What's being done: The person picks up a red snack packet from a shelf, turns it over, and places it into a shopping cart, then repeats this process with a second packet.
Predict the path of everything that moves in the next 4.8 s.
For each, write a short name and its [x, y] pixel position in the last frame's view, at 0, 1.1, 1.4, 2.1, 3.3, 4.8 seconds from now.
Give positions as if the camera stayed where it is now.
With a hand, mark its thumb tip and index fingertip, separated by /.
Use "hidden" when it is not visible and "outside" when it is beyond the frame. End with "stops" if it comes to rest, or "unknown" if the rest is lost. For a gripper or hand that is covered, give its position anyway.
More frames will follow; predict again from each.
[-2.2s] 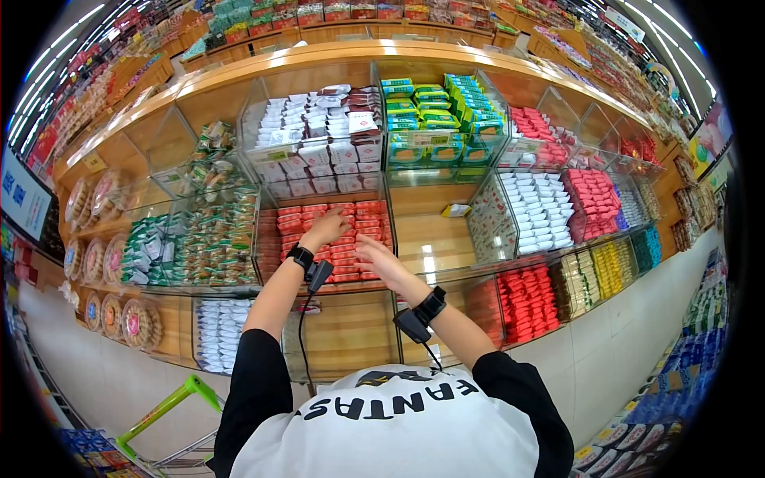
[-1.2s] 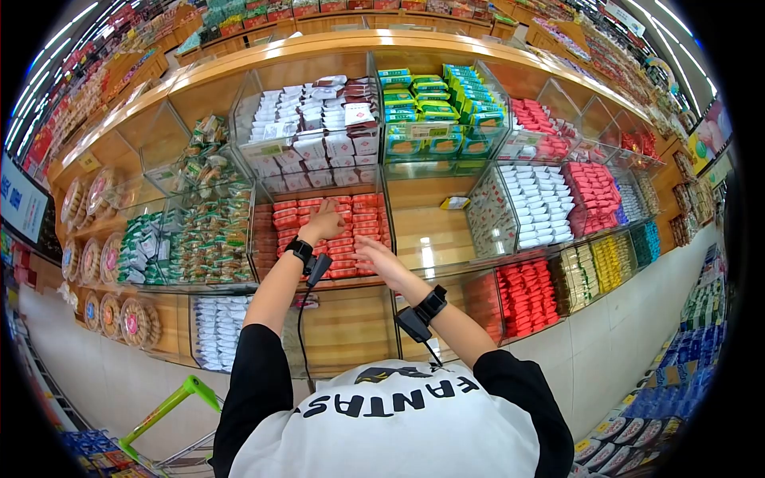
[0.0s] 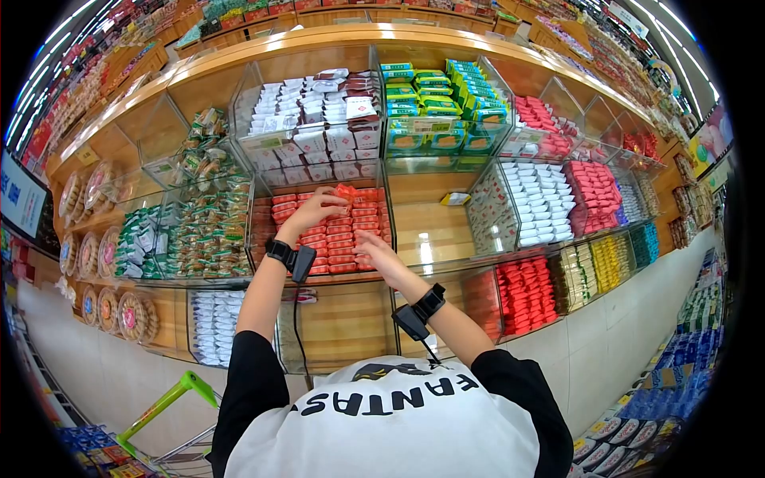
pair of red snack packets: [344, 192] [330, 277] [328, 295] [328, 325] [317, 391] outside
left hand: [342, 208]/[346, 201] [319, 286]/[321, 271] [318, 307]/[317, 289] [318, 340]/[316, 323] [321, 405]/[286, 380] outside
right hand: [359, 242]/[358, 228] [344, 280]/[342, 278] [343, 297]/[340, 293] [344, 326]/[340, 322] [330, 388]/[318, 381] outside/[302, 474]

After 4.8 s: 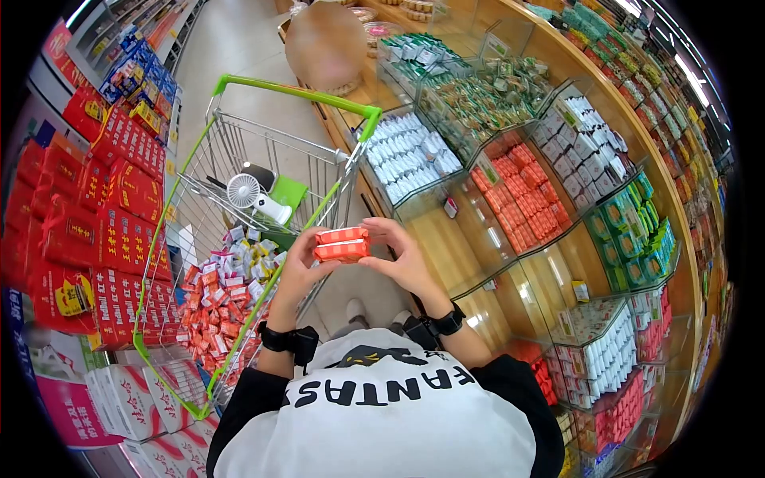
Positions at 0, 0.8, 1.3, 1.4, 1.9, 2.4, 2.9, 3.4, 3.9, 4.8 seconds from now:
pair of red snack packets: [342, 244] [291, 218] [250, 237] [242, 240] [218, 249] [210, 256] [210, 265] [212, 274] [213, 295] [213, 304]
left hand: [339, 262]/[328, 228] [289, 234]/[280, 203] [249, 249]/[241, 225] [240, 252]/[232, 228] [221, 260]/[206, 244] [215, 265]/[195, 257] [210, 278]/[196, 274] [209, 286]/[201, 282] [212, 304]/[203, 300] [207, 317]/[204, 314]
right hand: [363, 258]/[366, 220] [318, 225]/[320, 218] [268, 224]/[267, 215] [258, 227]/[258, 217] [228, 227]/[227, 224] [216, 229]/[214, 229] [206, 236]/[208, 238] [207, 246]/[207, 247] [206, 268]/[205, 269] [209, 292]/[203, 283]

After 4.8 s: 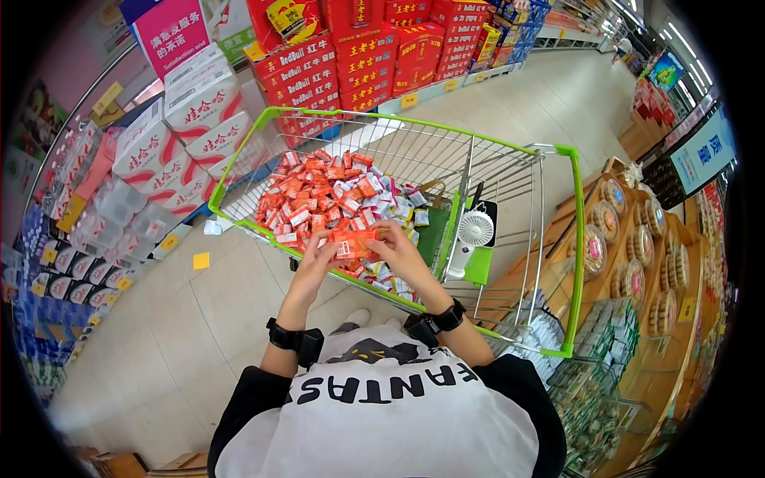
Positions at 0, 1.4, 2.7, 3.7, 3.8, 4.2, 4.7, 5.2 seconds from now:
left hand: [336, 243]/[336, 232] [285, 235]/[291, 232] [350, 228]/[358, 231] [449, 335]/[453, 340] [453, 347]/[456, 352] [468, 398]/[469, 402] [476, 458]/[474, 460] [490, 473]/[485, 476]
right hand: [367, 241]/[372, 223] [332, 220]/[331, 217] [358, 255]/[358, 253] [439, 363]/[444, 360] [441, 375]/[448, 372] [454, 420]/[460, 420] [457, 470]/[462, 471] outside

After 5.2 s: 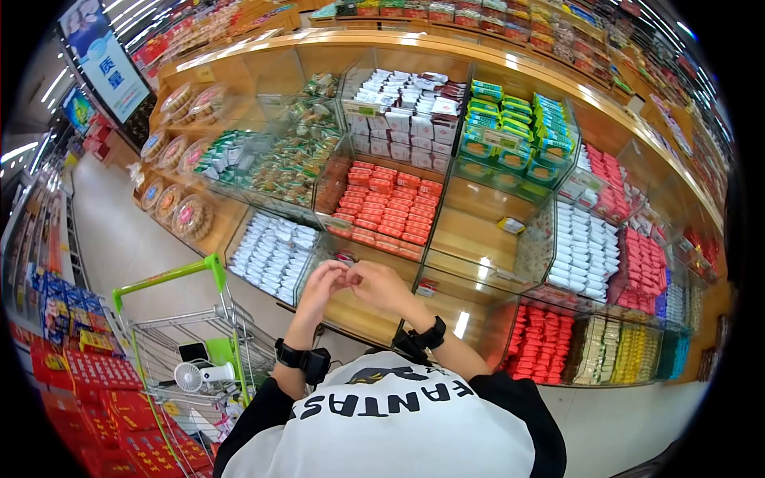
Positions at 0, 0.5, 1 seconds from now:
left hand: [337, 268]/[346, 267] [342, 249]/[352, 249] [352, 237]/[360, 237]
right hand: [355, 284]/[354, 277] [358, 266]/[358, 259] [362, 256]/[363, 247]

